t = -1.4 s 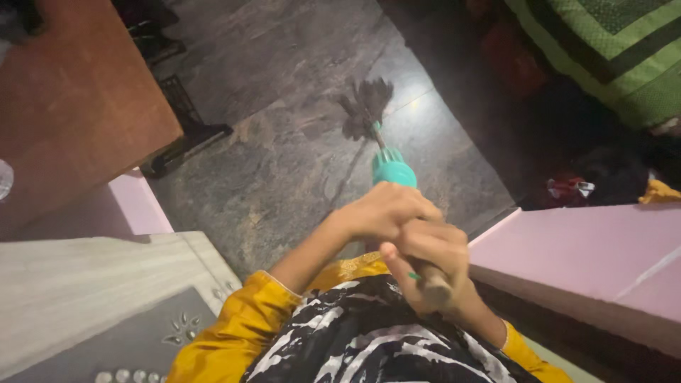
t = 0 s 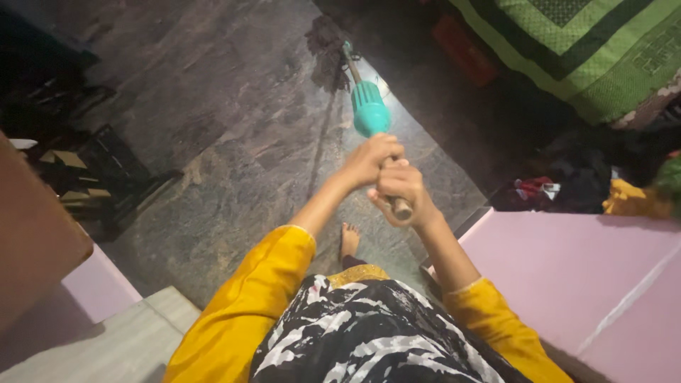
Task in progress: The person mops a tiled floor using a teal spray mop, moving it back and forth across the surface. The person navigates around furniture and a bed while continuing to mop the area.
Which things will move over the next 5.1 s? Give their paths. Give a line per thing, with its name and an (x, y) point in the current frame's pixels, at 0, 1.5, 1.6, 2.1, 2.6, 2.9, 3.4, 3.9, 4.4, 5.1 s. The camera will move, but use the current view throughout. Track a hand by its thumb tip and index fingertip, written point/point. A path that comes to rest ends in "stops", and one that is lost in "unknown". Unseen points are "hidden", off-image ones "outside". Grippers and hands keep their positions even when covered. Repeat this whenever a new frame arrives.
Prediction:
teal string mop: (370, 112) (433, 148) (421, 125) (414, 151) (441, 275) (439, 273) (461, 190) (472, 129) (463, 235) (472, 300)
left hand: (405, 162)/(392, 161) (461, 212)/(460, 204) (440, 180)/(440, 177) (429, 212)/(431, 211) (459, 345)/(465, 336) (455, 347)/(462, 332) (464, 260)/(467, 254) (463, 191)/(472, 189) (466, 305)/(466, 295) (477, 367)/(488, 354)
right hand: (370, 191)/(393, 196) (478, 239)/(478, 246) (446, 199)/(447, 203) (429, 237)/(439, 245) outside outside (465, 298)/(477, 305) (463, 203)/(472, 214) (468, 328)/(487, 354) outside

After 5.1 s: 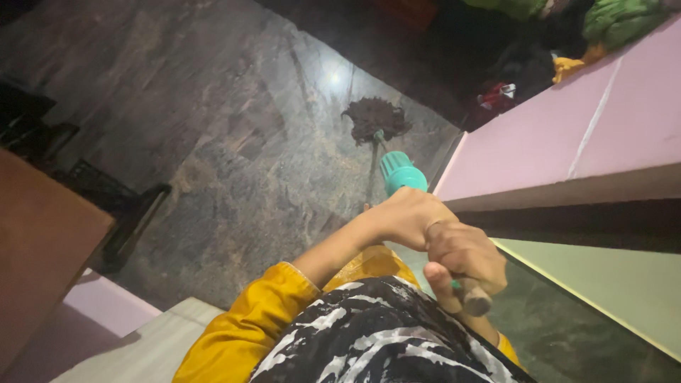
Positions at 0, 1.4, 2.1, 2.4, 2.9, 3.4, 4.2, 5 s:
teal string mop: (402, 174) (408, 184) (435, 167) (460, 115) (464, 109) (413, 162) (238, 207) (269, 187)
left hand: (436, 247)/(444, 235) (412, 248)/(416, 242) (440, 231)/(430, 224) (446, 169)/(442, 165) (462, 158)/(455, 154) (420, 197)/(403, 196) (321, 221)/(311, 219) (368, 149)/(359, 146)
right hand: (431, 260)/(444, 269) (372, 269)/(391, 280) (389, 242)/(407, 249) (406, 173)/(423, 178) (415, 162)/(427, 165) (344, 209)/(374, 213) (268, 288)/(290, 283) (386, 128)/(400, 141)

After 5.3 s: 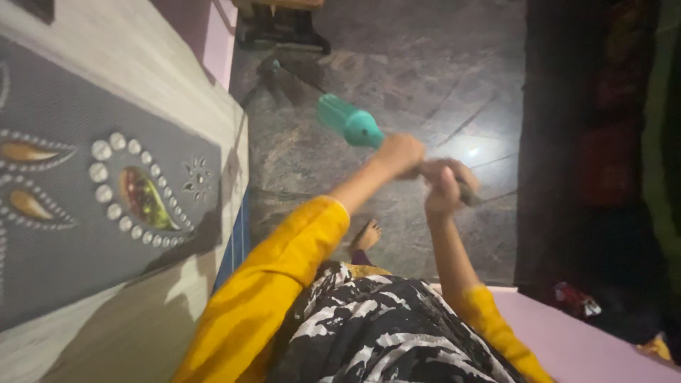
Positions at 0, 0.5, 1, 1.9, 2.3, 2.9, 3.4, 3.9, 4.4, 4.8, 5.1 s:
teal string mop: (351, 122) (372, 161) (442, 218) (399, 184) (432, 239) (446, 246) (403, 204) (436, 234) (526, 297) (466, 230) (434, 174)
left hand: (413, 165)/(412, 160) (452, 202)/(445, 193) (596, 254)/(571, 253) (456, 209)/(443, 204) (508, 267)/(494, 264) (560, 298)/(540, 291) (460, 239)/(448, 237) (488, 270)/(475, 267) (650, 353)/(619, 339) (534, 274)/(522, 267) (483, 213)/(470, 209)
right hand: (447, 173)/(435, 170) (467, 220)/(461, 228) outside (449, 236)/(450, 235) (526, 320)/(515, 307) (625, 354)/(618, 367) (460, 288)/(469, 290) (486, 331)/(502, 337) outside (589, 358)/(576, 353) (496, 269)/(503, 268)

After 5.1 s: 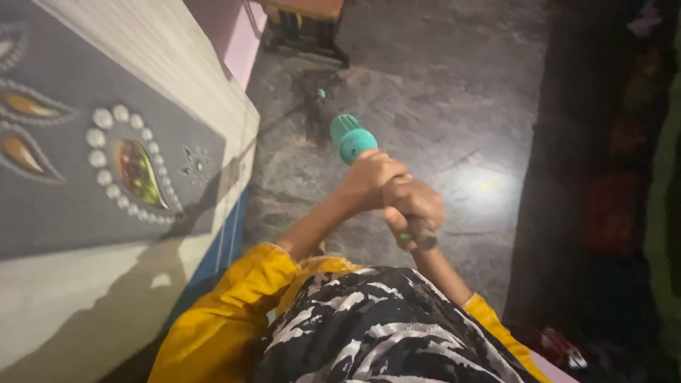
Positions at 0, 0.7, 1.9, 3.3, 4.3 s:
teal string mop: (353, 139) (350, 147) (387, 82) (345, 36) (418, 148)
left hand: (407, 186)/(397, 183) (422, 197)/(412, 193) (457, 137)/(446, 134) (395, 89)/(399, 80) (469, 210)/(473, 204)
right hand: (386, 212)/(399, 218) (399, 231)/(406, 236) (450, 150)/(451, 160) (389, 105)/(391, 111) (490, 278)/(494, 280)

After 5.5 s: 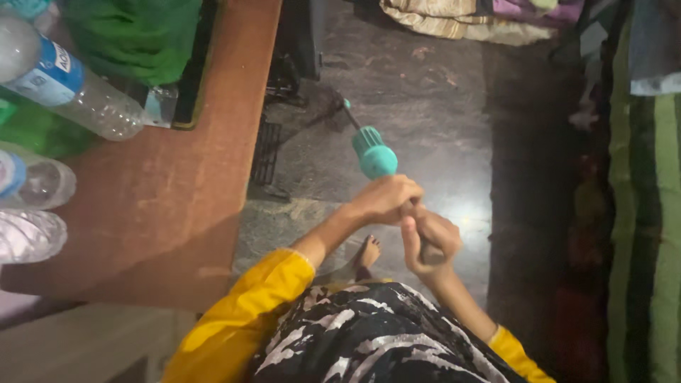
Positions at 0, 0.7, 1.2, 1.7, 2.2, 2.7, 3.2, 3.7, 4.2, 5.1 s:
teal string mop: (373, 153) (405, 170) (390, 71) (382, 71) (388, 141) (389, 120) (398, 49) (409, 110) (416, 141) (430, 60)
left hand: (414, 213)/(414, 204) (446, 239)/(445, 233) (417, 130)/(416, 120) (410, 138)/(410, 131) (403, 232)/(419, 221) (400, 188)/(398, 181) (399, 95)/(409, 91) (422, 177)/(428, 167) (420, 212)/(419, 208) (422, 122)/(433, 109)
right hand: (410, 215)/(412, 231) (426, 261)/(435, 257) (390, 126)/(400, 132) (384, 142)/(395, 149) (396, 223)/(406, 231) (361, 167)/(371, 181) (384, 87)/(394, 101) (406, 160)/(407, 170) (374, 183)/(393, 198) (405, 92)/(416, 108)

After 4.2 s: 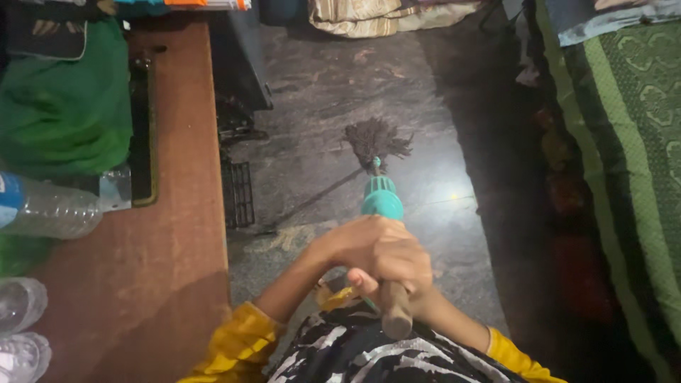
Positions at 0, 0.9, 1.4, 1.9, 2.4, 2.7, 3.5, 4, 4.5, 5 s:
teal string mop: (381, 200) (374, 97) (390, 131) (397, 152) (425, 102) (444, 76) (411, 145) (393, 188) (440, 153) (470, 159)
left hand: (408, 267)/(406, 261) (386, 155)/(392, 140) (393, 204)/(410, 182) (385, 198)/(399, 192) (409, 161)/(408, 153) (434, 131)/(441, 121) (394, 199)/(390, 185) (322, 226)/(349, 221) (413, 199)/(412, 191) (451, 203)/(450, 196)
right hand: (348, 271)/(373, 278) (358, 140)/(374, 152) (375, 189)/(389, 201) (329, 190)/(355, 200) (366, 153)/(386, 160) (409, 131)/(418, 135) (331, 209)/(343, 203) (284, 235)/(301, 232) (372, 194)/(387, 197) (417, 203)/(423, 203)

